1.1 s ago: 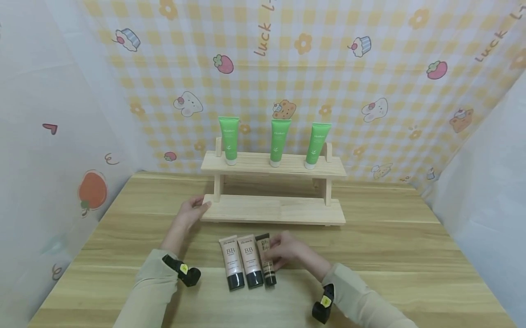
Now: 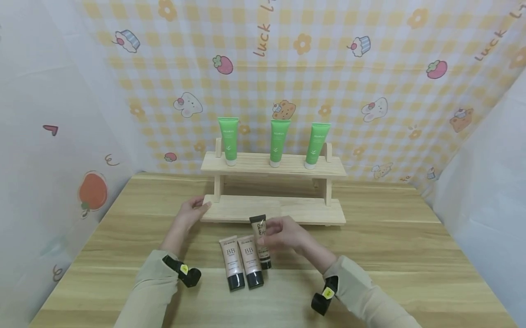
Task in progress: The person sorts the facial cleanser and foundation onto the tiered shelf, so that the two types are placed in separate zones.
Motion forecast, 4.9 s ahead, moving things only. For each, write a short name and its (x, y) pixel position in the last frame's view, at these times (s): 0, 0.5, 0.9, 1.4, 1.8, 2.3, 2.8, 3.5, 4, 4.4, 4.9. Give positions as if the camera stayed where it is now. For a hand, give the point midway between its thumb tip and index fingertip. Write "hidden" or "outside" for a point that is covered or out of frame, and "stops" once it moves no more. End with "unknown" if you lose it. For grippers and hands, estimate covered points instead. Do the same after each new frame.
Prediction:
small brown foundation tube: (261, 242) (253, 227) (246, 214) (238, 197) (233, 195) stops
right hand: (258, 234) (249, 220) (242, 207) (233, 194) (227, 191) (225, 193) (235, 197) (245, 220) (253, 246) (246, 261) (243, 266)

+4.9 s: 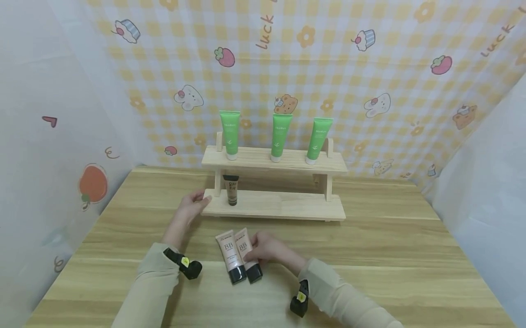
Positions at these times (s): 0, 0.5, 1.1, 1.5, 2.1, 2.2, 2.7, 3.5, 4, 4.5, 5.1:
beige BB cream tube: (248, 255) (249, 253) (253, 249) (253, 246) (255, 238) (255, 238) (260, 232) (275, 203) (278, 192) stops
right hand: (243, 260) (245, 254) (250, 251) (251, 246) (253, 240) (253, 240) (256, 235) (270, 205) (275, 191) stops

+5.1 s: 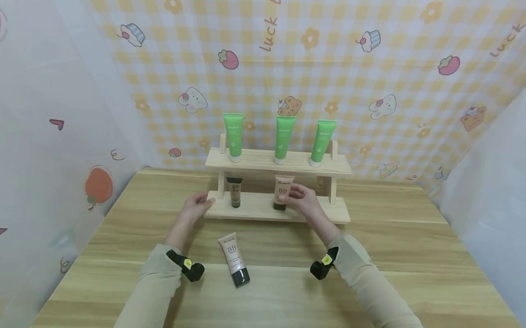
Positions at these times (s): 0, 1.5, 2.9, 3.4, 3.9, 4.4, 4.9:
pale pink BB cream tube: (234, 260) (234, 260) (234, 260) (233, 260) (232, 260) (238, 260) (251, 255)
right hand: (279, 191) (284, 214) (237, 253) (233, 256) (228, 263) (235, 261) (247, 256)

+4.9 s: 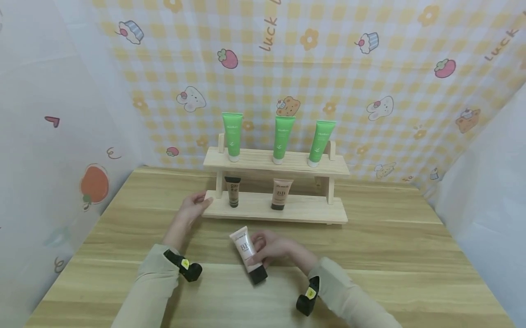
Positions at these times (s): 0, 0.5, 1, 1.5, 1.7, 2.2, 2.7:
pale pink BB cream tube: (249, 255) (265, 249) (280, 242) (295, 230) (301, 224) (315, 198) hidden
right hand: (245, 256) (262, 251) (278, 245) (292, 235) (298, 228) (311, 202) unknown

